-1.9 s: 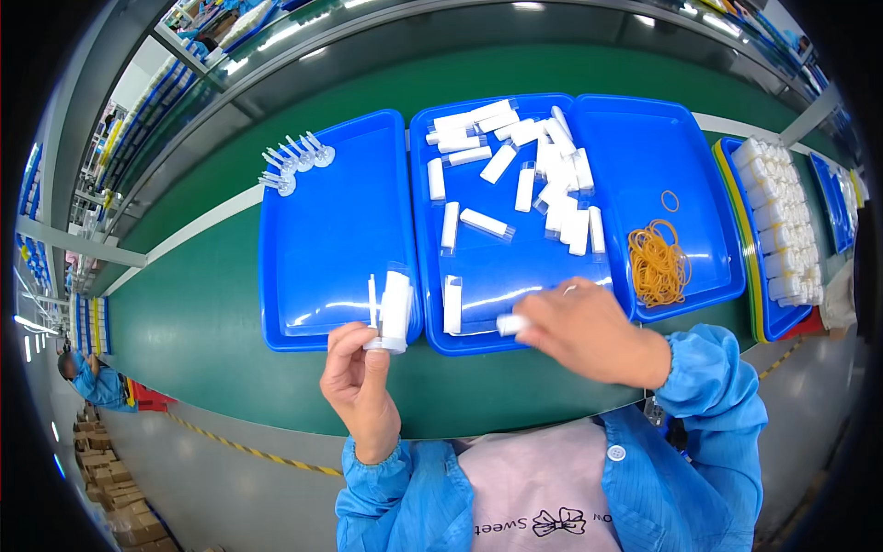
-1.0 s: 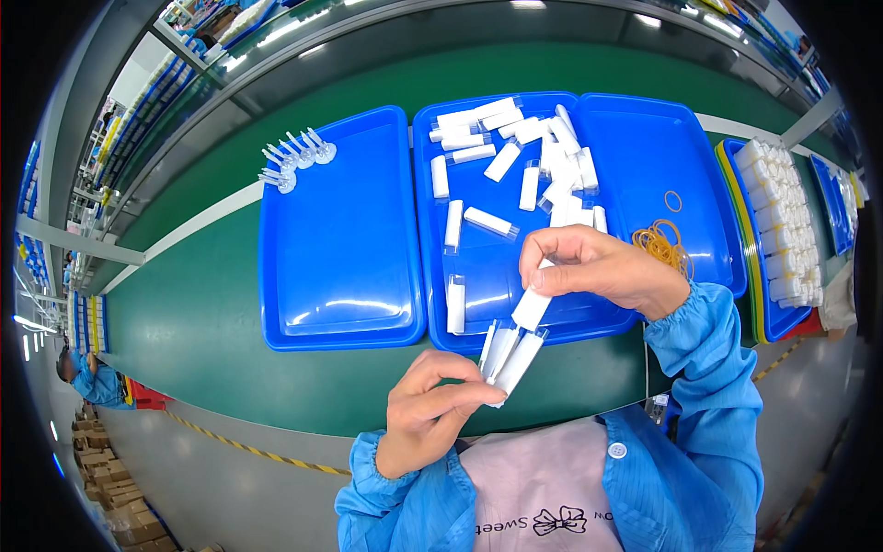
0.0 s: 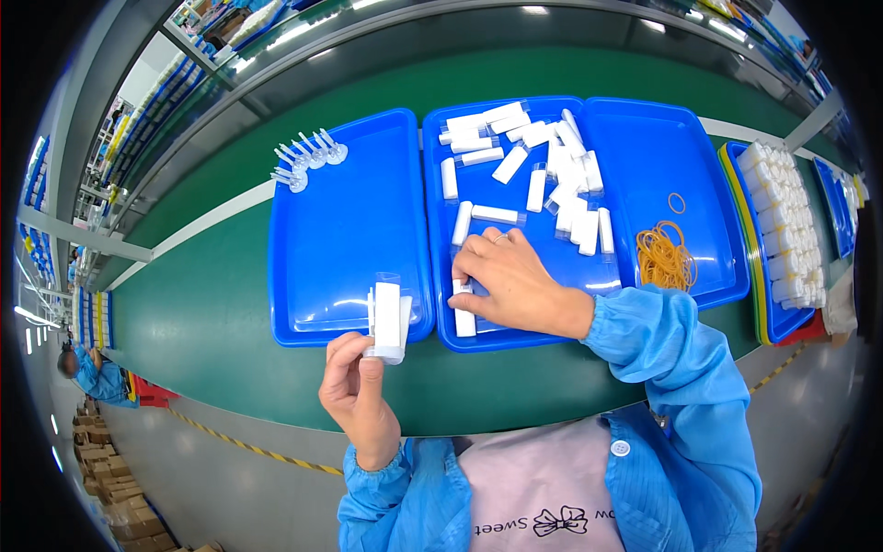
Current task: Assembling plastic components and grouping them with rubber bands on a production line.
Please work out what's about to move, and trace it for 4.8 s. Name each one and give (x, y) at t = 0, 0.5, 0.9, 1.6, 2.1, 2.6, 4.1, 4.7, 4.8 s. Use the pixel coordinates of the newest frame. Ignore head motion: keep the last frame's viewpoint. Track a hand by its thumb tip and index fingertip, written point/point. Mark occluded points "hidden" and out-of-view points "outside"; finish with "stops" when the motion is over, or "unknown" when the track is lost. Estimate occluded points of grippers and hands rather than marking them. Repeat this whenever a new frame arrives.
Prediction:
pronged plastic base with white tubes: (388, 326) (466, 351) (481, 353) (495, 352) (490, 363) (486, 365) (422, 369) (413, 381) (412, 380)
white tube in clear sleeve: (388, 315) (451, 343) (463, 344) hidden hidden hidden hidden hidden hidden
white tube in clear sleeve: (464, 309) (481, 273) (478, 293) (494, 351) hidden hidden hidden hidden hidden
yellow rubber band: (677, 203) (677, 203) (677, 203) (677, 203) (677, 203) (673, 216) hidden (646, 87) (606, 31)
left hand: (376, 354)/(370, 339) (458, 380)/(466, 372) (468, 393)/(485, 375) (496, 384)/(429, 305) (483, 349)/(511, 336) (539, 379)/(516, 315) (458, 374)/(442, 362) (431, 381)/(423, 369) (431, 379)/(422, 370)
right hand: (461, 293)/(469, 281) (470, 235)/(473, 230) (463, 256)/(466, 251) (482, 331)/(486, 316) (690, 203)/(691, 185) (670, 215)/(674, 217) (583, 389)/(580, 375) (710, 175)/(705, 169) (744, 103)/(744, 96)

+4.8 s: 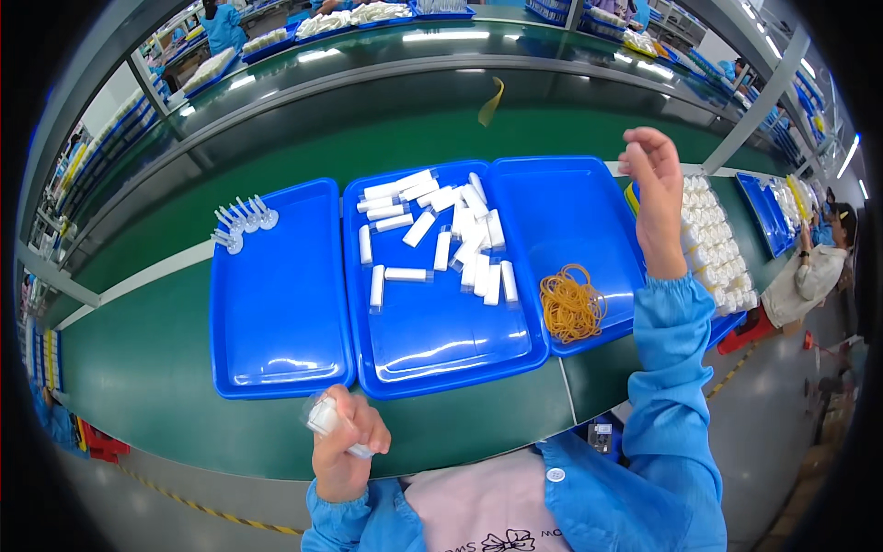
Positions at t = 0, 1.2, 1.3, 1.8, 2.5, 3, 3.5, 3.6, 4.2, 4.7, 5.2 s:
pronged plastic base with white tubes: (335, 424) (455, 453) (459, 452) (382, 411) (456, 407) (461, 391) (459, 389) (457, 390) (741, 330) (737, 308) (747, 304)
yellow rubber band: (491, 102) (386, 116) stops
yellow rubber band: hidden (493, 411) (489, 408) (457, 435) (449, 406) hidden hidden hidden hidden hidden hidden
left hand: (350, 421)/(344, 415) (474, 470)/(467, 454) (479, 464)/(471, 447) (380, 412)/(386, 399) (473, 420)/(447, 346) (470, 405)/(438, 336) (483, 413)/(442, 334) (486, 413)/(440, 335) (400, 276)/(411, 251) (250, 229)/(248, 224) (249, 228)/(236, 213)
right hand: (631, 142)/(633, 134) (511, 366)/(509, 383) (508, 369)/(508, 385) (503, 461)/(496, 438) (465, 424)/(457, 400) (464, 421)/(456, 391) (463, 426)/(455, 390) (460, 426)/(452, 393) (737, 339)/(751, 322) (737, 307)/(748, 292) (742, 314)/(756, 294)

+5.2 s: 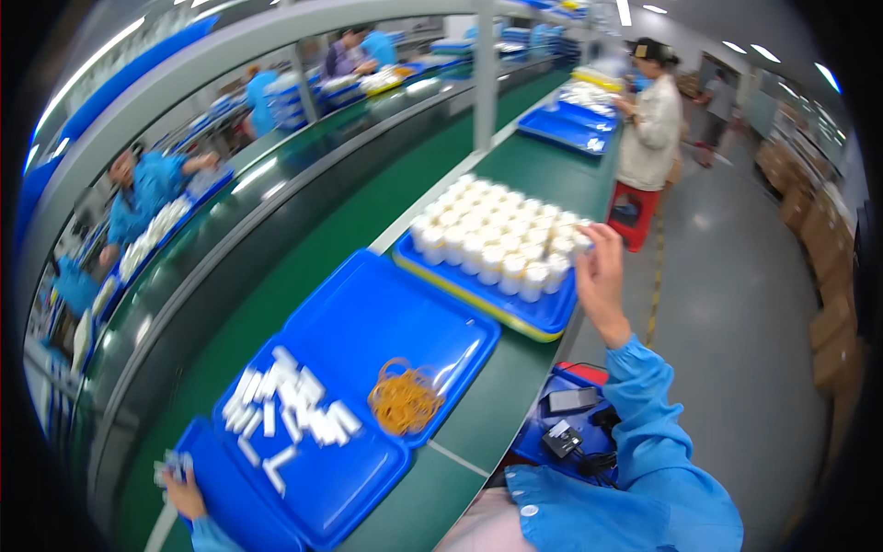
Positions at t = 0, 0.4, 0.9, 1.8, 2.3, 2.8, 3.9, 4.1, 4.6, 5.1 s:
clear three-pronged plastic base: hidden (168, 477) (235, 531) (289, 531) (350, 530) (350, 529) (306, 537) (328, 537) (339, 534) (332, 522)
white tube in clear sleeve: hidden hidden hidden (318, 467) (313, 471) (320, 486) (308, 530) (331, 530) (344, 529) (338, 514)
white tube in clear sleeve: hidden hidden (313, 488) (298, 506) (298, 506) (298, 506) (292, 459) (298, 466) (319, 496) (327, 517)
left hand: (188, 467)/(172, 462) (175, 472)/(172, 473) (238, 539)/(230, 531) (306, 546)/(291, 543) (356, 545)/(346, 540) (357, 544)/(348, 540) outside/(305, 550) outside/(326, 549) outside/(339, 548) (335, 541)/(323, 536)
right hand: (587, 257)/(583, 230) (379, 391)/(348, 379) (357, 469)/(332, 465) (332, 465)/(319, 459) (301, 473)/(290, 447) (306, 478)/(293, 467) (305, 459)/(296, 450) (290, 447)/(298, 454) (301, 479)/(316, 483) (309, 493)/(307, 477)

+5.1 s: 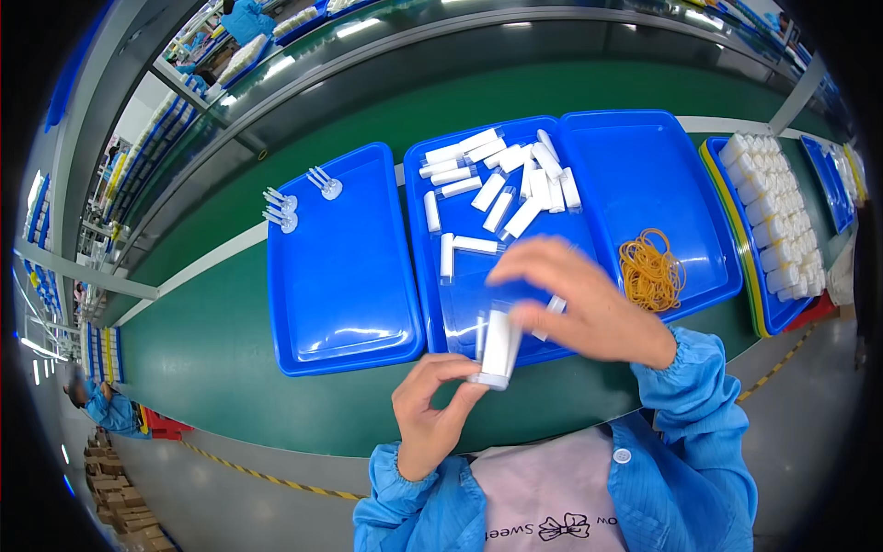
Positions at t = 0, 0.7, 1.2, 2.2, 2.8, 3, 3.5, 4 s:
clear three-pronged plastic base: (495, 353) (515, 363) (517, 366) (427, 367) (472, 374) (476, 370) (490, 372) (507, 387)
white tube in clear sleeve: (512, 349) (526, 363) (530, 364) hidden hidden hidden hidden hidden
white tube in clear sleeve: (549, 316) (542, 287) (536, 306) (435, 362) (486, 374) (490, 371) (504, 371) (519, 395)
white tube in clear sleeve: (575, 326) (575, 326) (575, 326) (462, 287) (466, 335) (474, 332) (493, 357) (512, 364)
left hand: (478, 377)/(470, 364) (492, 387)/(505, 379) (494, 393)/(509, 383) (419, 400)/(416, 388) (455, 415)/(467, 396) (459, 412)/(471, 393) (462, 414)/(490, 401) (477, 422)/(506, 411)
right hand: (517, 308)/(521, 287) (553, 238)/(550, 244) (539, 260)/(537, 266) (469, 298)/(465, 283) (487, 332)/(472, 327) (494, 328)/(478, 325) (512, 346)/(488, 346) (505, 375)/(485, 349)

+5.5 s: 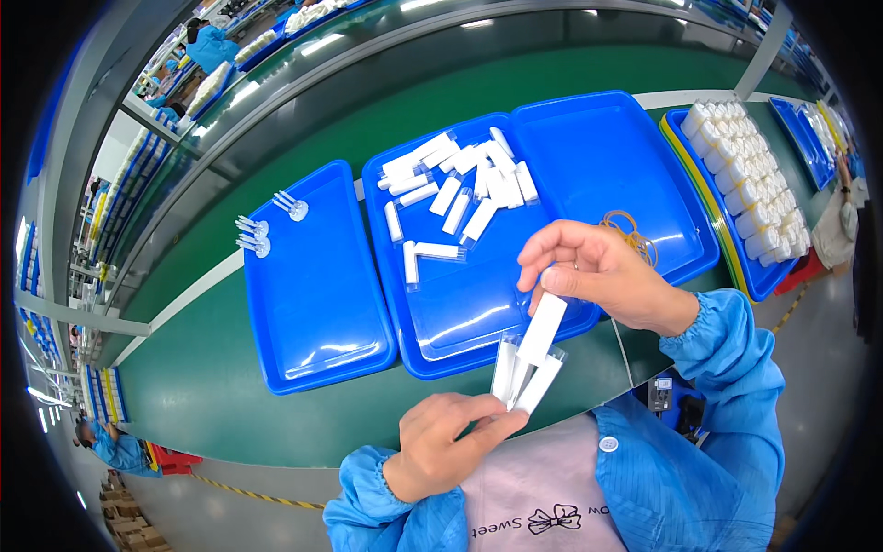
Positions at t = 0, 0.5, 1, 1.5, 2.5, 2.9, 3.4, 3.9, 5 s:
clear three-pronged plastic base: (521, 381) (521, 390) (528, 388) (523, 403) (458, 373) (538, 365) (433, 358) (514, 376) (532, 388)
white tube in clear sleeve: (542, 328) (532, 346) (534, 365) (532, 411) hidden hidden hidden hidden hidden
yellow rubber band: hidden hidden hidden hidden (641, 215) (609, 271) (525, 384) (517, 377) (528, 389)
bunch of clear pronged bases: (268, 228) (268, 228) (268, 228) (268, 228) (268, 228) (268, 228) (268, 228) (268, 228) (309, 210)
left hand: (495, 428)/(520, 412) (492, 434)/(521, 423) (500, 440)/(524, 427) (496, 440)/(520, 437) (510, 383)/(496, 339) (563, 366)/(551, 339) (431, 348)/(464, 309) (525, 368)/(476, 290) (316, 199)/(301, 196)
right hand: (545, 277)/(523, 272) (539, 307)/(501, 297) (556, 348)/(531, 313) (542, 394)/(549, 378) (647, 212)/(651, 213) (534, 422)/(539, 415) (590, 421)/(587, 415) (521, 400)/(493, 351) (539, 400)/(533, 382)

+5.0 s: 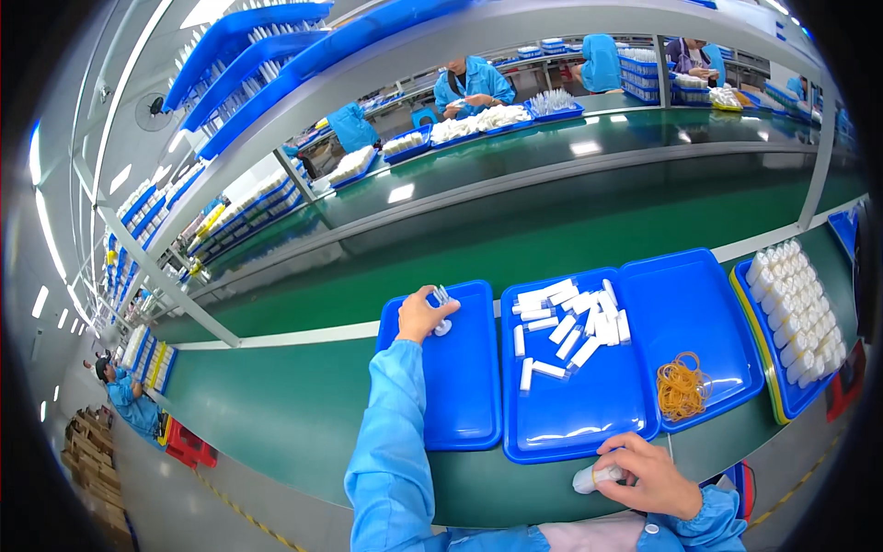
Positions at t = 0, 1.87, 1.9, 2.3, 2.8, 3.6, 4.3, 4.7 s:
clear three-pronged plastic base: (597, 477) (684, 483) (682, 487) (656, 507) (616, 486) (717, 452) (833, 367) (833, 362)
yellow rubber band: (595, 477) (680, 482) (678, 486) (652, 506) (609, 485) (719, 451) hidden hidden
bunch of clear pronged bases: (441, 310) (563, 400) stops
blue tray full of pronged bases: hidden outside outside (515, 430) (430, 369) (434, 367) (465, 363) (457, 362)
left hand: (451, 304)/(436, 297) (587, 3)/outside (555, 15)/outside (408, 512)/(425, 508) (395, 446)/(401, 439) (465, 454)/(462, 441) (509, 445)/(512, 437) (493, 448)/(497, 442)
right hand: (601, 487)/(600, 472) (678, 493)/(684, 475) (675, 498)/(681, 480) (657, 516)/(662, 497) (617, 493)/(618, 476) (723, 466)/(745, 435) (826, 375)/(838, 355) (826, 378)/(833, 353)

